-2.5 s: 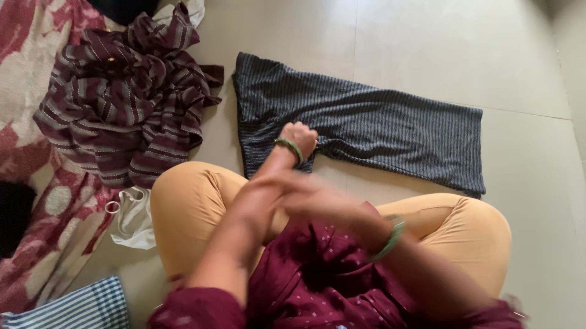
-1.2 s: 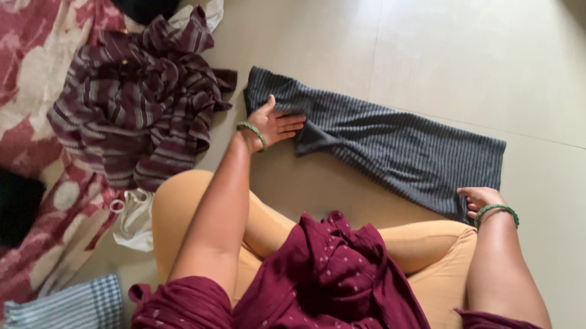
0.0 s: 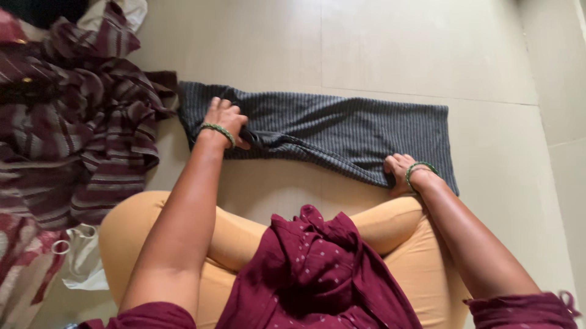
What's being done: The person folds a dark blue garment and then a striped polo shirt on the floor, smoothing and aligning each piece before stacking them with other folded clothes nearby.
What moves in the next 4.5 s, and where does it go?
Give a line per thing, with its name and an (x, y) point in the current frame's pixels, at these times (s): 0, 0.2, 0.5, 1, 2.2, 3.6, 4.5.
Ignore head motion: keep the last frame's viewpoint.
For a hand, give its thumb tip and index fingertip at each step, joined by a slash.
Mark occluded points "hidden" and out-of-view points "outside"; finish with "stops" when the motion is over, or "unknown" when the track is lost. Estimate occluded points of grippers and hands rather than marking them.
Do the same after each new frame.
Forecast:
dark blue-gray striped garment: (320, 131) (321, 135) (320, 137) (322, 137) (338, 139) (385, 148) (386, 144)
left hand: (241, 148)/(241, 125) (232, 139)/(233, 120) (231, 174)/(234, 162) (216, 125)/(222, 111) (243, 116)/(217, 94) (348, 145)/(341, 122) (349, 160)/(353, 144)
right hand: (394, 196)/(388, 171) (411, 190)/(402, 173) (405, 197)/(409, 177) (399, 191)/(403, 173) (438, 143)/(442, 136) (405, 152)/(435, 143) (394, 161)/(403, 163)

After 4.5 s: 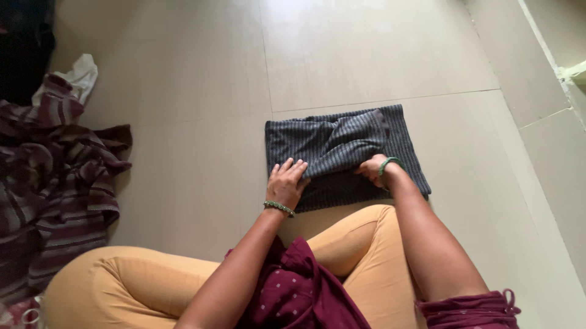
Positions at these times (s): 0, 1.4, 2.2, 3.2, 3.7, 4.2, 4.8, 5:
dark blue-gray striped garment: (341, 157) (334, 160) (341, 167) (329, 161) (263, 177) (244, 176) (269, 170) (271, 169)
left hand: (305, 180)/(305, 164) (341, 214)/(344, 208) (292, 137)/(282, 138) (290, 151)/(273, 132) (206, 183)/(175, 182) (188, 174)/(178, 164) (309, 170)/(285, 147) (301, 158)/(292, 144)
right hand: (355, 171)/(365, 172) (376, 149)/(388, 164) (371, 129)/(387, 130) (340, 141)/(350, 120) (322, 182)/(320, 170) (335, 165)/(333, 155) (313, 181)/(308, 180) (307, 191)/(309, 176)

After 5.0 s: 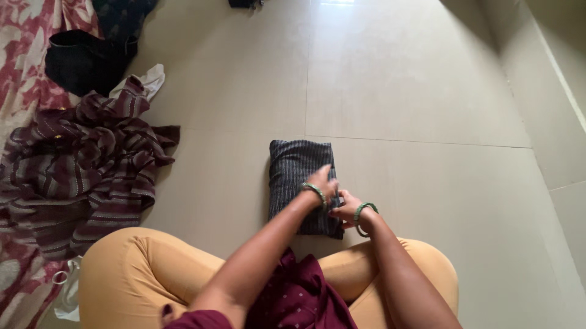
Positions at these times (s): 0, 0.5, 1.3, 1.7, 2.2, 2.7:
dark blue-gray striped garment: (300, 184) (314, 190) (318, 184) stops
left hand: (331, 179)/(324, 164) (282, 176)/(268, 176) (260, 206)/(258, 201) (259, 202)/(263, 199) (275, 194)/(276, 198) (265, 192)/(262, 196)
right hand: (330, 211)/(335, 197) (353, 186)/(356, 171) (357, 226)/(370, 223) (369, 212)/(374, 206) (365, 196)/(366, 194) (368, 199)/(370, 195)

